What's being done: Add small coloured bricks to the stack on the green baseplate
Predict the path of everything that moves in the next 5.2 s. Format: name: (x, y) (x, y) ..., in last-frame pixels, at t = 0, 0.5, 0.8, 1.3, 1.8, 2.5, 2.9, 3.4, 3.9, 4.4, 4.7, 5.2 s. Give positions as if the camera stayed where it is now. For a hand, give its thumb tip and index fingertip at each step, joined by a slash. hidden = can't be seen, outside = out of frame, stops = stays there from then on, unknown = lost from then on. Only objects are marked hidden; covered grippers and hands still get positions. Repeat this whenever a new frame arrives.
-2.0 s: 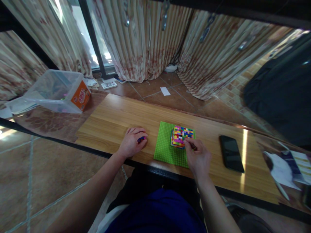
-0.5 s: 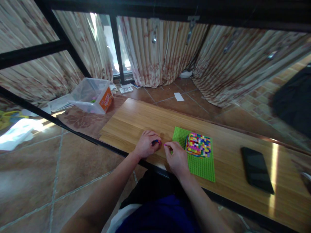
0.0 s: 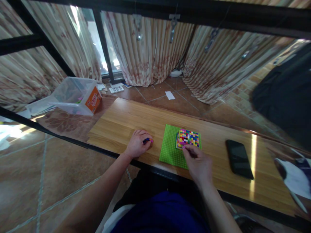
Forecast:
small pink brick: (152, 140) (152, 140) (152, 140) (152, 140) (152, 140) (151, 139) (153, 140) (154, 143) (178, 151) (183, 144) (183, 143) (186, 144)
right hand: (185, 149)/(183, 147) (183, 146)/(180, 144) (183, 146)/(180, 145) (182, 147)/(179, 146) (183, 148)/(179, 146) (153, 143)/(150, 141) (155, 142)/(152, 143) (155, 142)/(153, 143) (179, 153)/(176, 151) (185, 146)/(181, 145) (184, 145)/(181, 146) (187, 147)/(184, 144)

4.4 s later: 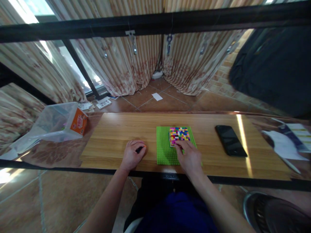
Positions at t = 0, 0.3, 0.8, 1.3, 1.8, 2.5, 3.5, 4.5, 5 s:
small orange brick: hidden (145, 147) (145, 147) (145, 147) (148, 148) (151, 149) (179, 143) (178, 143) hidden
right hand: (177, 145)/(174, 144) (176, 143)/(174, 145) (179, 145)/(176, 143) (180, 146)/(175, 143) (180, 147)/(173, 144) (153, 151)/(149, 149) (181, 146)/(178, 144) stops

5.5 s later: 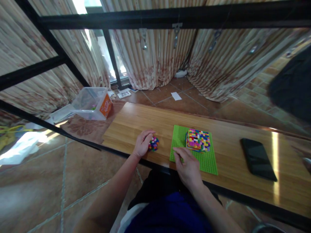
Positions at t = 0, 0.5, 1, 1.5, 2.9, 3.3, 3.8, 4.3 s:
small blue brick: hidden hidden (164, 144) (177, 148) (181, 156) stops
left hand: (151, 134)/(156, 134) (153, 135)/(158, 133) (158, 140)/(160, 136) (174, 149)/(176, 145) (182, 158)/(182, 157) stops
right hand: (176, 153)/(172, 149) (158, 144)/(157, 145) (167, 148)/(165, 148) (181, 155)/(177, 154) (200, 147)/(196, 145) (200, 147)/(196, 146) (200, 149)/(196, 146) (183, 159)/(180, 155)

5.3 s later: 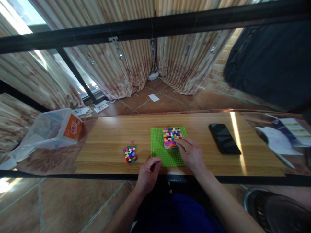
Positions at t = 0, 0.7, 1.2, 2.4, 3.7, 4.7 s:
small green brick: hidden hidden hidden (138, 162) (158, 167) hidden
left hand: (161, 164)/(163, 163) (161, 165)/(163, 163) (159, 165)/(161, 164) (131, 169)/(131, 161) (159, 169)/(159, 168) (157, 162)/(157, 165)
right hand: (177, 143)/(173, 142) (183, 149)/(174, 142) (184, 149)/(175, 143) (139, 164)/(137, 164) (167, 166)/(165, 167) (158, 164)/(153, 164)

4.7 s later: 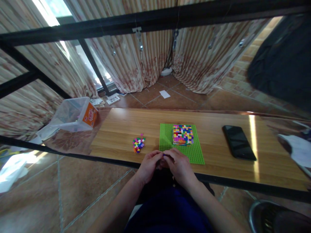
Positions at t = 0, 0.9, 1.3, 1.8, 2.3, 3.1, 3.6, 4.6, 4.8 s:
left hand: (165, 154)/(165, 158) (160, 150)/(159, 155) (160, 151)/(159, 155) (159, 150)/(159, 155) (160, 150)/(161, 152) (162, 155)/(164, 154) (160, 154)/(162, 152) stops
right hand: (165, 156)/(161, 156) (188, 143)/(184, 142) (185, 142)/(182, 140) (186, 143)/(183, 141) (187, 146)/(182, 140) (161, 158)/(157, 156) (188, 145)/(185, 142) stops

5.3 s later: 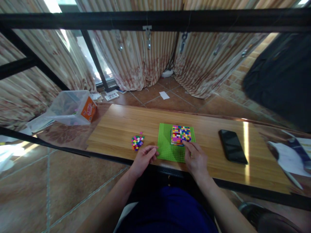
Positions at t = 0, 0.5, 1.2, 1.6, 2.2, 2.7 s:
small green brick: hidden (157, 156) (183, 148) (190, 140) (187, 138) (189, 137)
left hand: (157, 149)/(159, 150) (149, 143)/(161, 145) (168, 153)/(169, 152) (164, 153)/(164, 152) stops
right hand: (188, 148)/(182, 142) (160, 159)/(157, 154) (186, 151)/(183, 148) (192, 141)/(189, 141) (187, 139)/(188, 139) (191, 138)/(190, 137)

